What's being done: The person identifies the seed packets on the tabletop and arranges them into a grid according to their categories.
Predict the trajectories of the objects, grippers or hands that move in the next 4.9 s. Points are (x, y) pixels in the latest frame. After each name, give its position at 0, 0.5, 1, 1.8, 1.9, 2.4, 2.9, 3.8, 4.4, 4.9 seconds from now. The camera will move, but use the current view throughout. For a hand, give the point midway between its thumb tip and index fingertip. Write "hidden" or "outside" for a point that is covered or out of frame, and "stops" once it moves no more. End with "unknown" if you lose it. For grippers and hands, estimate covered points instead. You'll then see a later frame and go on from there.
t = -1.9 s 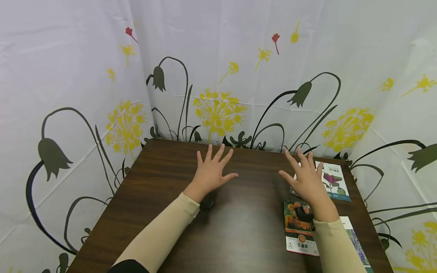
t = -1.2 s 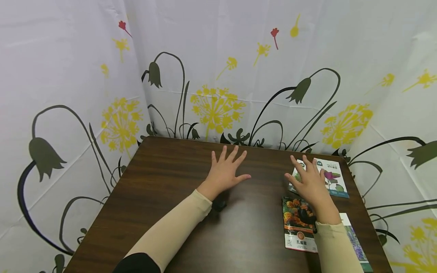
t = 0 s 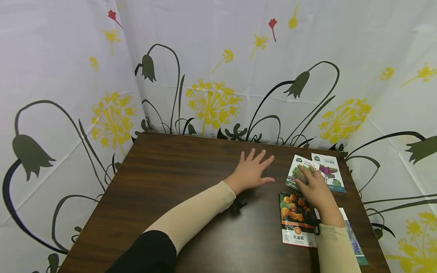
white seed packet with green plant: (302, 174) (302, 175) (302, 175) (303, 175) (303, 174) (295, 172) (287, 172) (271, 168) (263, 164) (254, 161)
left hand: (265, 167) (277, 172) (285, 173) (283, 184) (282, 184) (284, 184) (280, 180) (266, 167) (258, 167) (250, 164)
right hand: (287, 172) (292, 174) (293, 176) (292, 181) (291, 182) (285, 183) (277, 178) (266, 175) (258, 173) (249, 170)

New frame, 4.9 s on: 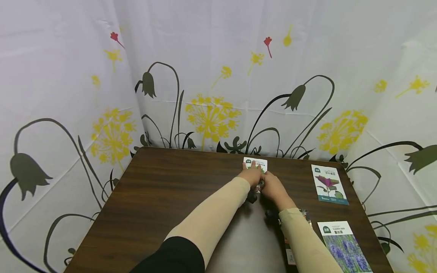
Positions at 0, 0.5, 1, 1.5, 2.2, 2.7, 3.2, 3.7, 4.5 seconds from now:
white seed packet with green plant: (255, 174) (247, 173) (239, 173) (231, 173) (220, 173) stops
right hand: (250, 184) (240, 180) (234, 180) (225, 180) (213, 179) (210, 177) (212, 178) (212, 178) (214, 181)

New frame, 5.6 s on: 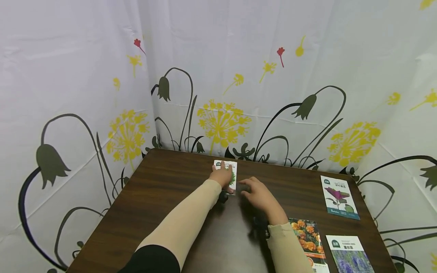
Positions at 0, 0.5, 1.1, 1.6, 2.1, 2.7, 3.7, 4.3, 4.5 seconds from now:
orange marigold seed packet: (308, 246) (308, 246) (308, 246) (308, 246) (308, 246) (304, 248) (303, 249) (293, 238) (289, 234)
right hand: (232, 186) (251, 182) (266, 188) (275, 198) (282, 209) (290, 227) (288, 245) (278, 234) (276, 230)

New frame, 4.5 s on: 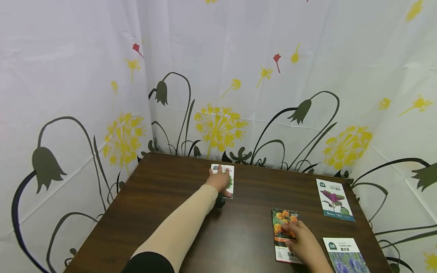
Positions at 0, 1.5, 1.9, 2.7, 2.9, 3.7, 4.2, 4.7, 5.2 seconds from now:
orange marigold seed packet: (288, 236) (265, 203) (261, 198) (257, 194) (257, 193) (256, 189) (255, 186) stops
right hand: (274, 234) (252, 201) (249, 197) (248, 198) (248, 197) (243, 198) stops

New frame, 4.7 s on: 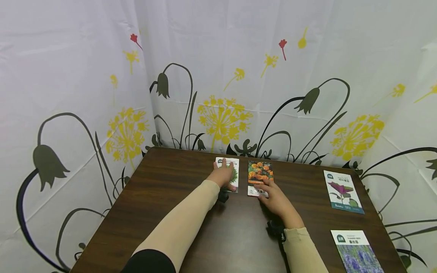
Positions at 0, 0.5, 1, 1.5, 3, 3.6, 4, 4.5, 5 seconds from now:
right hand: (248, 190) (247, 190) (247, 190) (249, 188) (308, 183) (322, 187) (325, 188) stops

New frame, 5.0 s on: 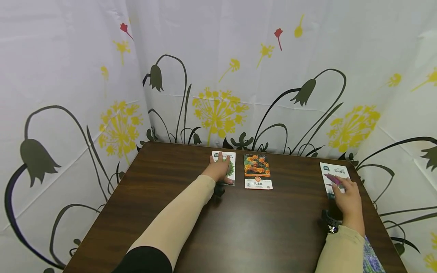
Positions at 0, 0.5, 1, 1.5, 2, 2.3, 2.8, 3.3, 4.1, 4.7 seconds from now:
white seed packet with purple leaves: (338, 182) (337, 183) (330, 181) (317, 182) (310, 183) (306, 183) (301, 187) (297, 195) (285, 213) (273, 222)
right hand: (324, 180) (322, 187) (313, 185) (300, 184) (293, 183) (288, 182) (284, 186) (279, 194) (266, 212) (254, 224)

